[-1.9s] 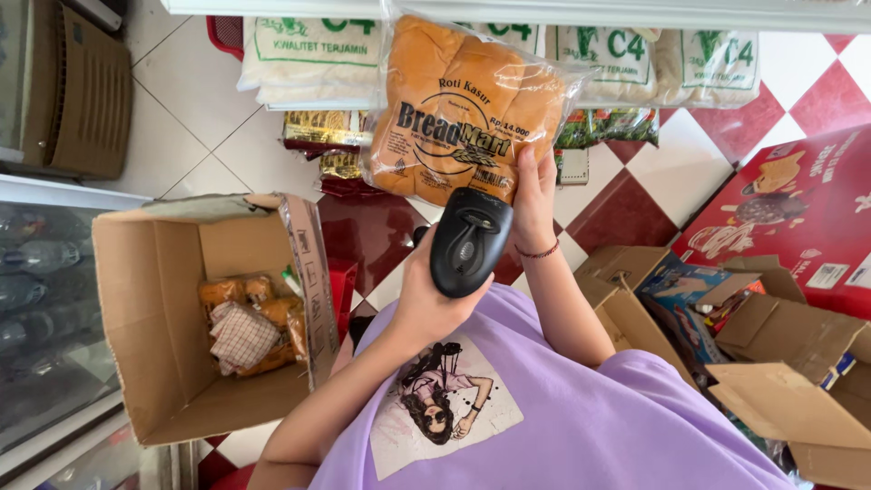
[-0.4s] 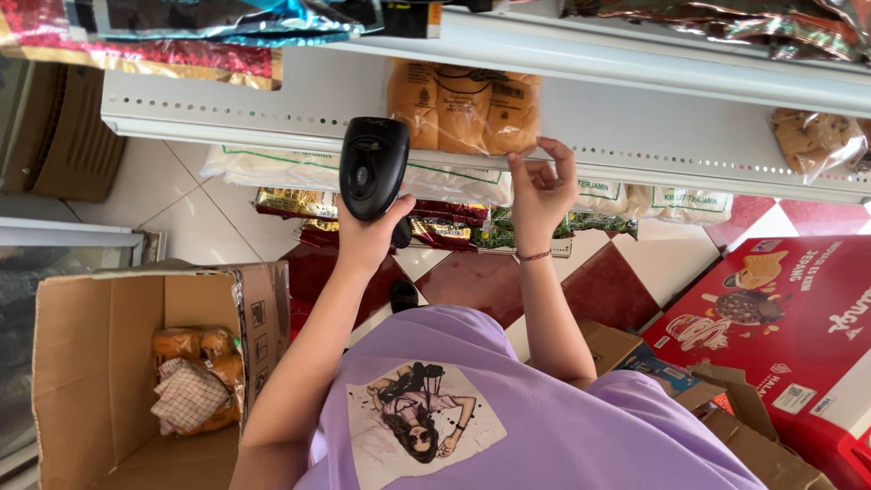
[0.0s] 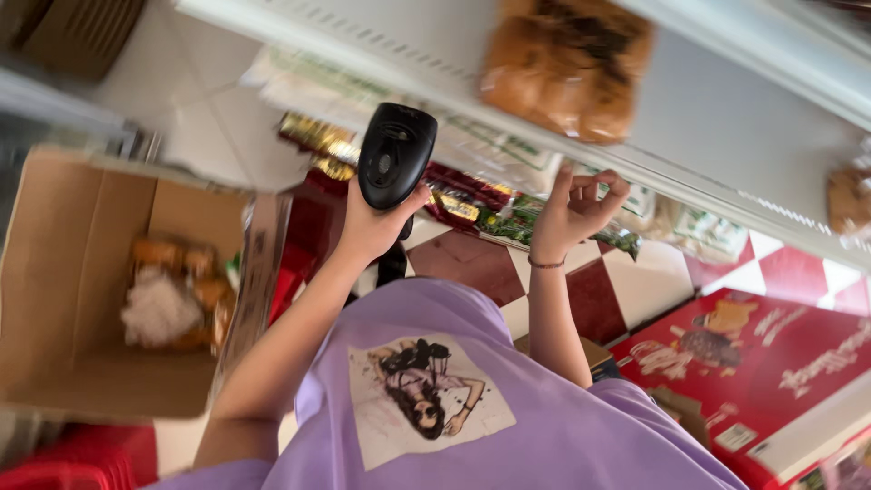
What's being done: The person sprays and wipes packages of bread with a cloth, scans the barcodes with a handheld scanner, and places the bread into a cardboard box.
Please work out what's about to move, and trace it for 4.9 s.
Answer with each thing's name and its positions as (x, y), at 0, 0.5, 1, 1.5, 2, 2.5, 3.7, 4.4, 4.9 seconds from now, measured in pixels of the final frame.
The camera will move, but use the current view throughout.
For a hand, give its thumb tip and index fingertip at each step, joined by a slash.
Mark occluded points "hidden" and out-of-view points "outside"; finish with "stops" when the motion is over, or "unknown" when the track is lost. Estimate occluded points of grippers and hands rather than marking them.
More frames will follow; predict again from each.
black handheld barcode scanner: (395, 155) (125, 329) (155, 313) (162, 306) (169, 251) (143, 266) stops
red and white checkered cloth: (161, 309) (161, 309) (161, 309) (172, 276) (174, 217) (112, 233) outside outside outside
grey-green cloth: (150, 170) (150, 170) (150, 170) (150, 170) (150, 170) (150, 170) (150, 170) (298, 153) (296, 172)
left hand: (427, 193)/(420, 182) (178, 324)/(175, 328) (183, 316)/(172, 316) (193, 298)/(170, 311) (183, 272)/(157, 253) (153, 246)/(147, 237) (84, 217)/(63, 219) (212, 169)/(191, 159) (185, 189)/(179, 195)
right hand: (565, 167)/(594, 175) (310, 217)/(312, 201) (201, 281)/(197, 269) (194, 287)/(202, 260) (223, 208)/(227, 199) (178, 218)/(177, 204) (178, 197)/(158, 173) (208, 163)/(197, 147) (204, 166)/(194, 149)

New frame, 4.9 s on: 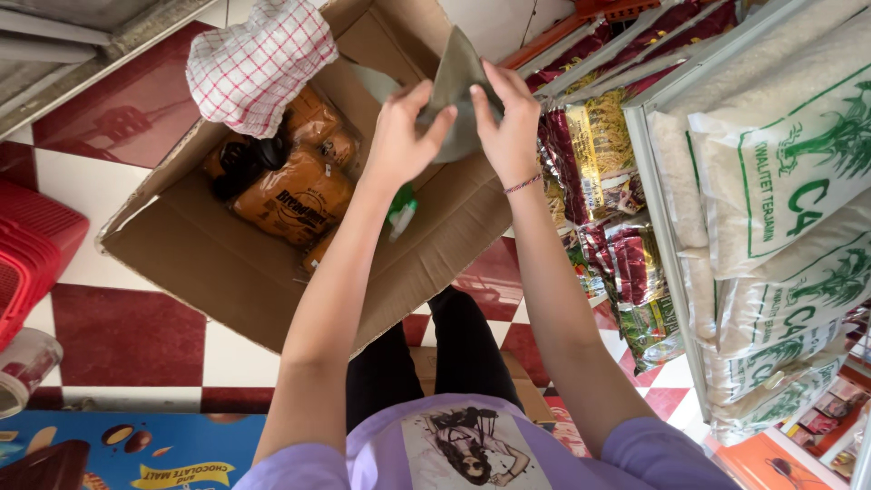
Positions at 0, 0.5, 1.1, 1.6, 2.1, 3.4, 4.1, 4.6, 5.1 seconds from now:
square BreadMart bread pack: (293, 195) (293, 195) (293, 195) (293, 195) (289, 184) (359, 230) (579, 158) (696, 186) (664, 195)
grey-green cloth: (456, 98) (412, 189) (360, 182) (246, 252) (167, 269) outside outside outside outside
left hand: (450, 112)/(431, 112) (488, 203)/(477, 186) (361, 199)/(333, 165) (266, 261)/(305, 229) (192, 311)/(218, 272) (323, 272)/(275, 212) (582, 334)/(606, 290) (599, 332)/(625, 299) (622, 310)/(592, 249)
right hand: (479, 88)/(485, 60) (507, 157)/(443, 131) (429, 211)/(437, 218) (316, 245)/(330, 234) (314, 186)/(323, 147) (395, 237)/(360, 185) (696, 246)/(613, 186) (818, 268)/(777, 194) (781, 285)/(849, 216)

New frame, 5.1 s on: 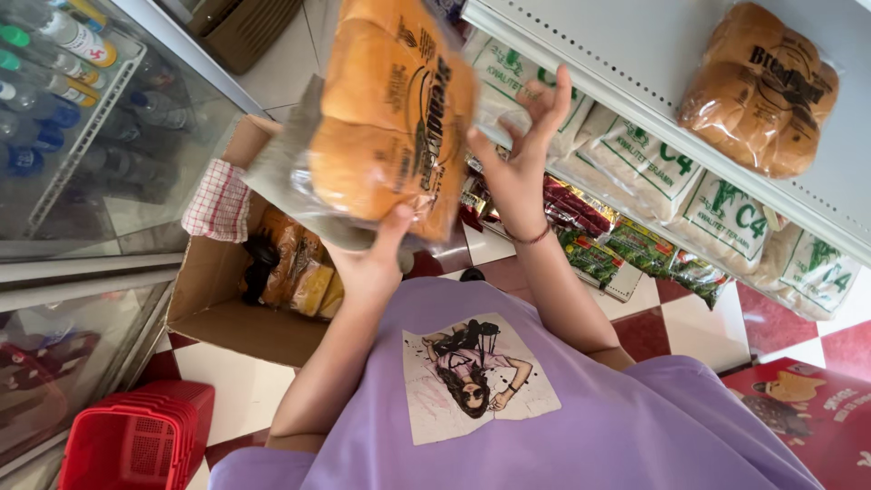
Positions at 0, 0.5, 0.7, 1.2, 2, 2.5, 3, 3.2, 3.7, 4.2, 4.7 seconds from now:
square BreadMart bread pack: (392, 120) (423, 157) (441, 88) (409, 136) (413, 208) (416, 202) (417, 206) (422, 196) (396, 170) (353, 175) (305, 136)
red and white checkered cloth: (218, 201) (218, 201) (218, 201) (218, 201) (218, 201) (218, 201) (218, 201) (218, 201) (226, 131) (296, 158) (345, 207)
grey-green cloth: (297, 177) (406, 96) (449, 135) (329, 143) (190, 91) (258, 116) (279, 126) (271, 94) stops
left hand: (399, 216)/(368, 181) (465, 207)/(447, 141) (502, 246)/(503, 183) (446, 219)/(430, 172) (207, 103)/(251, 94) (272, 152)/(289, 150) (301, 173)/(299, 173) (305, 169)/(281, 157) (232, 150)/(180, 112) (291, 206)/(272, 152) (369, 248)/(365, 206)
right hand: (477, 138)/(539, 74) (491, 222)/(473, 133) (554, 161)/(490, 118) (492, 181)/(462, 107) (497, 201)/(465, 181) (499, 198)/(473, 173) (498, 186)/(468, 176) (500, 175)/(470, 168) (470, 140)/(443, 128) (402, 134)/(373, 131) (383, 135)/(348, 124)

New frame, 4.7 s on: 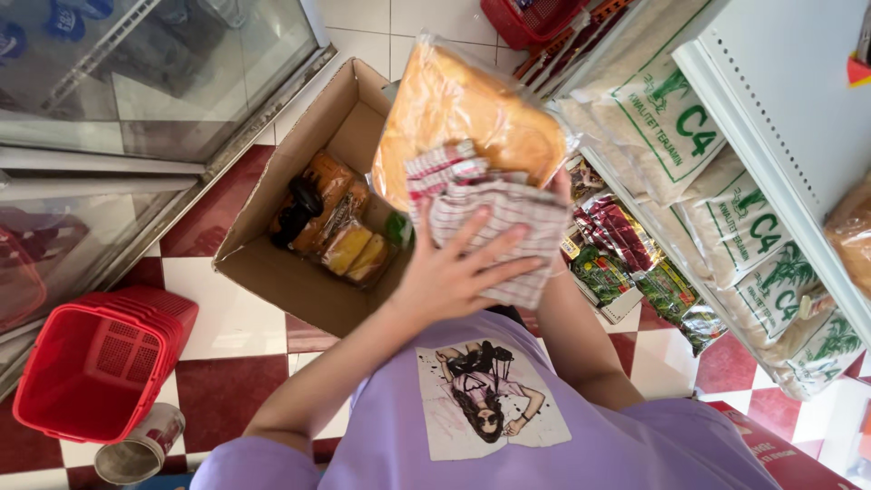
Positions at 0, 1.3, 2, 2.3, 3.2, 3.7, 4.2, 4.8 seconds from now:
black handheld barcode scanner: (305, 197) (305, 197) (305, 197) (305, 197) (305, 197) (305, 197) (305, 197) (317, 138)
square BreadMart bread pack: (470, 143) (525, 149) (486, 168) (470, 253) (502, 224) (493, 233) (486, 239) (509, 261)
red and white checkered cloth: (487, 229) (485, 222) (502, 218) (438, 137) (450, 165) (286, 85) (284, 143) (284, 143)
left hand: (503, 279)/(529, 243) (514, 298)/(506, 236) (543, 294)/(561, 247) (464, 201)/(462, 146) (420, 189)/(390, 165) (262, 65)/(241, 49) (312, 96)/(299, 84) (318, 170)/(296, 140)
right hand: (551, 168)/(508, 139) (526, 194)/(506, 139) (530, 202)/(501, 159) (495, 232)/(469, 193) (530, 200)/(489, 174) (529, 219)/(492, 198) (519, 219)/(484, 201) (542, 249)/(509, 233)

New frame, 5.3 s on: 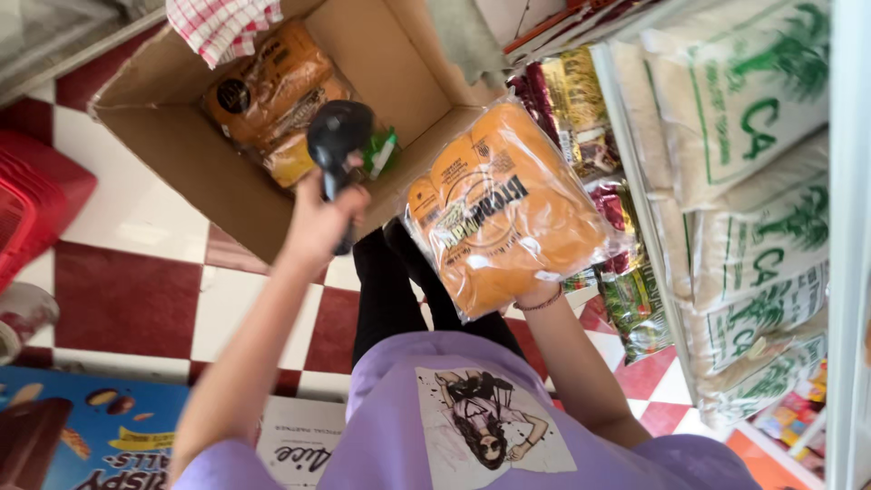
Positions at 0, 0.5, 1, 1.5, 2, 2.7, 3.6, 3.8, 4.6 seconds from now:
black handheld barcode scanner: (339, 136) (467, 296) (691, 389) (664, 370) outside outside outside outside outside
square BreadMart bread pack: (501, 211) (504, 262) (693, 227) (742, 242) (780, 266) outside outside outside outside
left hand: (362, 195)/(357, 172) (442, 274)/(447, 229) (527, 314)/(532, 289) (563, 357)/(571, 320) (568, 294)/(578, 211) (645, 239)/(672, 203) outside outside (654, 178)/(652, 151)
right hand: (540, 204)/(495, 179) (527, 252)/(560, 174) (605, 221)/(560, 224) (600, 215)/(605, 252) (641, 242)/(632, 249) (796, 311)/(858, 271) outside outside (722, 173)/(760, 154)

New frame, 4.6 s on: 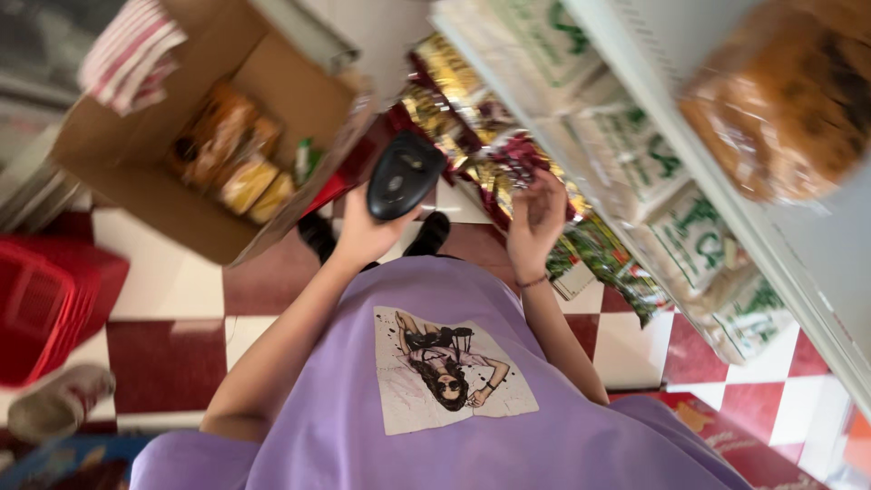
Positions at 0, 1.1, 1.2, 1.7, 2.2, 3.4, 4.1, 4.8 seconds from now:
black handheld barcode scanner: (403, 176) (224, 140) (224, 142) (217, 144) (191, 161) (497, 272) (701, 224) (834, 205)
long Lima Rasa bread pack: (214, 133) (273, 105) (281, 112) (279, 118) (257, 108) (621, 233) outside outside
left hand: (420, 206)/(411, 182) (250, 145)/(251, 145) (247, 144)/(249, 145) (238, 149)/(239, 150) (207, 191)/(206, 170) (484, 312)/(530, 244) (695, 266)/(699, 243) (814, 233)/(845, 203)
right hand: (524, 192)/(546, 171) (280, 122)/(299, 123) (286, 126)/(307, 130) (294, 134)/(308, 132) (314, 124)/(323, 111) (652, 247)/(613, 207) (767, 290)/(776, 241) (838, 211)/(857, 212)

